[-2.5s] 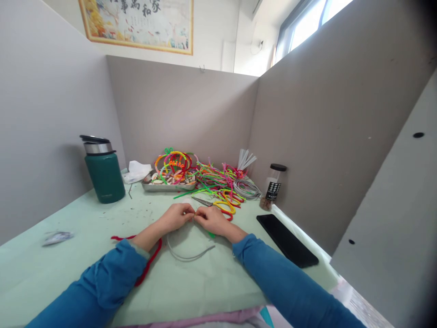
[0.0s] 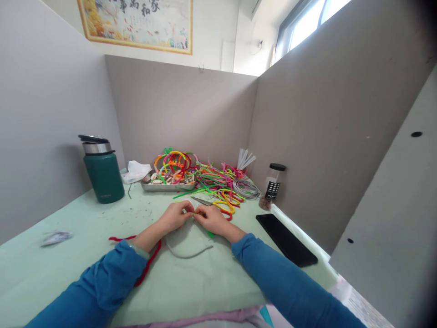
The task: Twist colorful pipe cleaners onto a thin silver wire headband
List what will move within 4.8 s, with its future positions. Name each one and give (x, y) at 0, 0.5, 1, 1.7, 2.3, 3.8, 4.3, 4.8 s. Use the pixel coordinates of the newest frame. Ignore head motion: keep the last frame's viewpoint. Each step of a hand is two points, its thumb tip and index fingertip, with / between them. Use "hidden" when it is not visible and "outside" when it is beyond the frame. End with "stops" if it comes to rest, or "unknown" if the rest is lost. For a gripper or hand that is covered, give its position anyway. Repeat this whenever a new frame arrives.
left hand: (193, 213)/(193, 214) (193, 215)/(194, 214) (193, 215)/(193, 216) (193, 215)/(192, 217) (193, 215)/(191, 218) stops

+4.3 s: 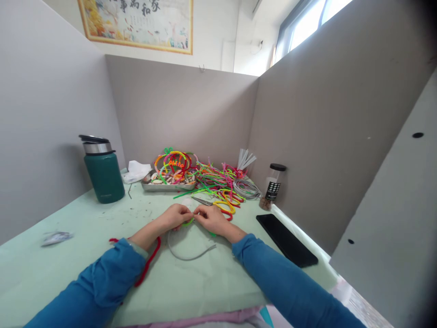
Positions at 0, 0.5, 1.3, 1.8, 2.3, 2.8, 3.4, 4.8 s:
lime green pipe cleaner: (189, 221) (191, 219) (191, 220) (191, 221) (189, 222) (189, 224) (183, 222) (184, 210)

